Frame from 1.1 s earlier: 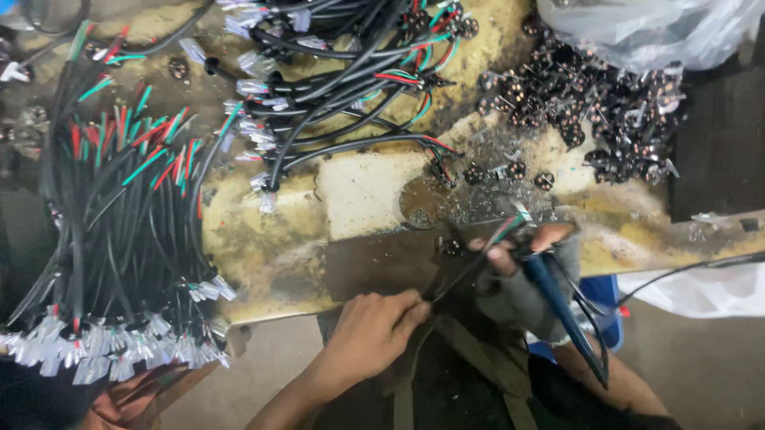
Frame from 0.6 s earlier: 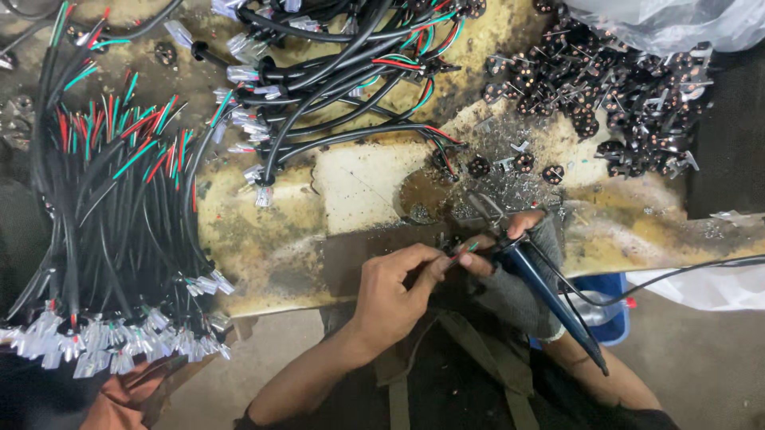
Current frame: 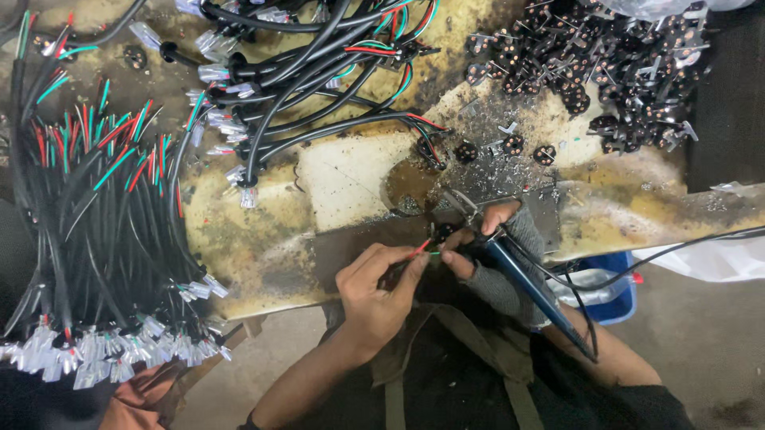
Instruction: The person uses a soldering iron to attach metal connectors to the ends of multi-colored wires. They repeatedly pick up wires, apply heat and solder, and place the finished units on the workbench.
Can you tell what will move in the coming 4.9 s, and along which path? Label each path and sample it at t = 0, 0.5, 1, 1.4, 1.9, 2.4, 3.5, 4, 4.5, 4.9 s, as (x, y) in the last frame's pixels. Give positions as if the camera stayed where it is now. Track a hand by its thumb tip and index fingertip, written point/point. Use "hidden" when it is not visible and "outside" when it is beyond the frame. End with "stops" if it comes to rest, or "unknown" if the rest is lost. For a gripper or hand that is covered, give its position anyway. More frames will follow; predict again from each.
blue-handled soldering iron: (518, 269) (514, 268) (512, 268) (516, 279) (499, 292) (525, 314) (526, 330) (530, 305) (485, 290) (499, 286)
black cable with red and green wires: (402, 263) (404, 269) (408, 270) (383, 234) (396, 264) (407, 263) (410, 266) (411, 264) (412, 266) (403, 261)
round black connector with metal tab: (445, 233) (445, 233) (445, 233) (442, 233) (449, 249) (440, 255) (436, 252) (435, 250) (434, 240) (433, 232)
left hand: (422, 254)/(412, 248) (423, 264)/(423, 252) (421, 264)/(422, 253) (402, 217)/(391, 216) (429, 260)/(418, 256) (432, 261)/(421, 254) (435, 263)/(421, 256) (435, 261)/(418, 257) (432, 266)/(419, 248) (427, 252)/(422, 242)
right hand: (447, 259)/(484, 231) (446, 255)/(480, 229) (442, 253)/(478, 229) (456, 248)/(490, 236) (455, 272)/(491, 239) (490, 277)/(498, 284) (490, 290)/(499, 286) (487, 277)/(502, 261) (459, 269)/(452, 255) (450, 258)/(451, 252)

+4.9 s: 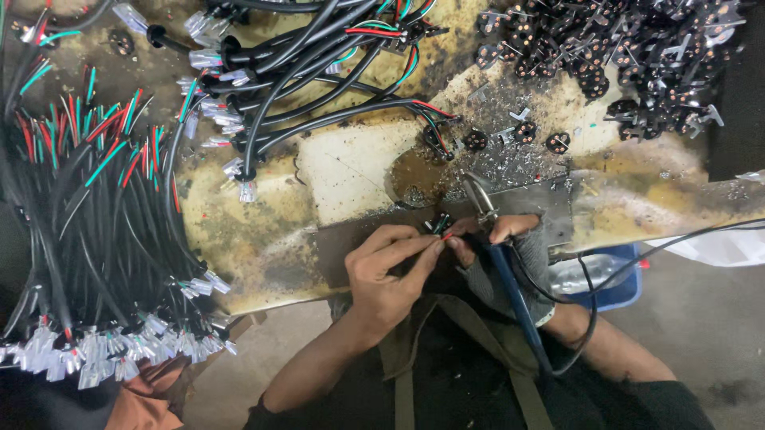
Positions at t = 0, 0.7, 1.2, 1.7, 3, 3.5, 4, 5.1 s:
blue-handled soldering iron: (507, 277) (499, 276) (480, 285) (494, 282) (538, 311) (541, 322) (547, 303) (561, 181)
black cable with red and green wires: (409, 253) (382, 227) (395, 261) (405, 262) (425, 260) (427, 259) (427, 261) (427, 248)
round black connector with metal tab: (440, 223) (425, 218) (438, 246) hidden (441, 242) (442, 241) (442, 241) (441, 227)
left hand: (435, 245)/(429, 234) (404, 208)/(397, 215) (416, 240)/(413, 243) (424, 255)/(418, 253) (438, 249)/(428, 248) (439, 251)/(428, 250) (438, 248)/(428, 249) (440, 235)/(428, 237)
right hand: (456, 249)/(458, 242) (442, 239)/(445, 230) (446, 262)/(466, 246) (483, 229)/(462, 245) (492, 274)/(496, 272) (506, 270)/(512, 272) (499, 266)/(510, 270) (496, 156)/(531, 134)

